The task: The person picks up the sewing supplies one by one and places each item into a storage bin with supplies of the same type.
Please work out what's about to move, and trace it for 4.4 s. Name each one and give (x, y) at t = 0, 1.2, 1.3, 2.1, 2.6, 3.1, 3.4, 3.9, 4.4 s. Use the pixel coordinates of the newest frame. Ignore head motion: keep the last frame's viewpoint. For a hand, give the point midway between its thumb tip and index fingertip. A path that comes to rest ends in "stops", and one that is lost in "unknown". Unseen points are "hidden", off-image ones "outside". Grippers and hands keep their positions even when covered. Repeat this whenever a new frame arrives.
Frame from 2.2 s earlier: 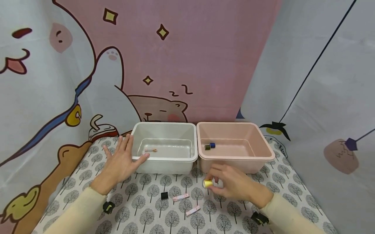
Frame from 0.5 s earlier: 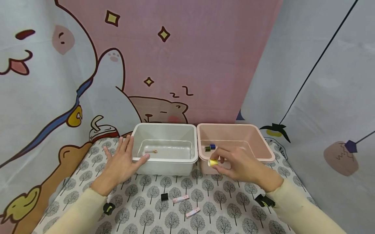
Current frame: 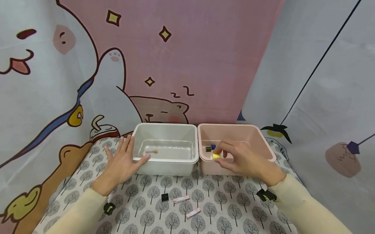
yellow thread spool: (216, 156) (219, 144) (218, 143) (222, 133) (223, 129) (225, 127) (225, 128) (218, 147) (218, 147)
right hand: (220, 159) (223, 146) (223, 145) (227, 135) (227, 130) (229, 129) stops

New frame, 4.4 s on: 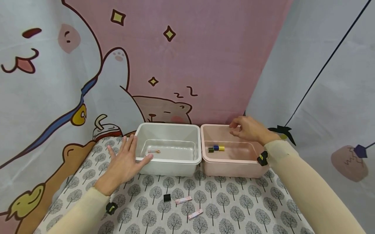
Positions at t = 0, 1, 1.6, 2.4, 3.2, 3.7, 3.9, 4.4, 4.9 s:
right hand: (235, 131) (233, 134) (228, 140) (228, 149) (224, 155) (221, 159) (220, 162) (216, 171) (211, 182)

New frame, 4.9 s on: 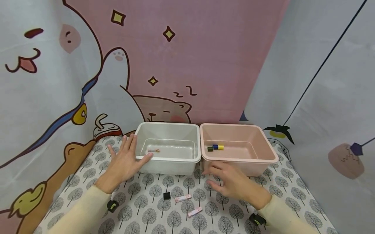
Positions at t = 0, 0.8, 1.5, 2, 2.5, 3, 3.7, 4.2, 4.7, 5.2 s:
pink sewing clip: (195, 212) (195, 212) (195, 212) (194, 211) (193, 209) (193, 208) (192, 201) (192, 192) (190, 184) (185, 170)
right hand: (210, 180) (201, 200) (199, 211) (198, 211) (197, 211) (198, 210) (198, 203) (198, 194) (197, 186) (191, 173)

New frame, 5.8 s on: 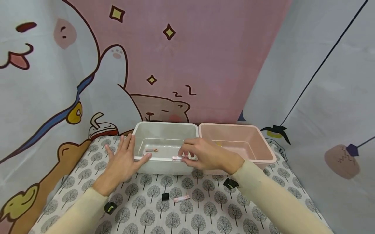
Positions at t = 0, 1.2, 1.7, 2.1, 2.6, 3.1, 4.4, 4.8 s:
pink sewing clip: (178, 158) (169, 138) (166, 134) (163, 131) (160, 128) (165, 147) stops
right hand: (186, 161) (176, 140) (172, 135) (170, 132) (166, 126) (173, 130) (179, 165) (180, 175)

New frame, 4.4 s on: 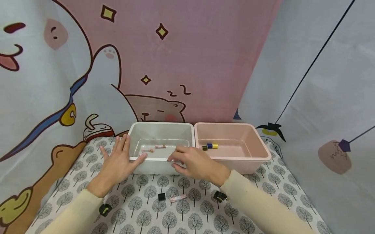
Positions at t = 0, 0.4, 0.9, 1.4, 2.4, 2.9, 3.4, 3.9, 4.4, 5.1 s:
pink sewing clip: (178, 198) (178, 198) (178, 198) (178, 198) (178, 198) (177, 197) (178, 195) (178, 193) (178, 192) (176, 189)
right hand: (174, 165) (175, 175) (177, 184) (180, 192) (179, 201) (182, 200) (183, 198) (183, 196) (183, 194) (182, 192)

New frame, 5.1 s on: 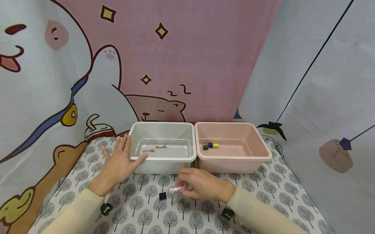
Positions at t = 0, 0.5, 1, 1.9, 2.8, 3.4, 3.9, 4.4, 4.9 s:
pink sewing clip: (177, 189) (177, 185) (175, 181) (171, 164) (169, 146) (171, 135) (173, 128) (175, 125) (175, 122)
right hand: (182, 191) (182, 188) (182, 184) (177, 166) (175, 147) (177, 136) (178, 130) (181, 126) (180, 123)

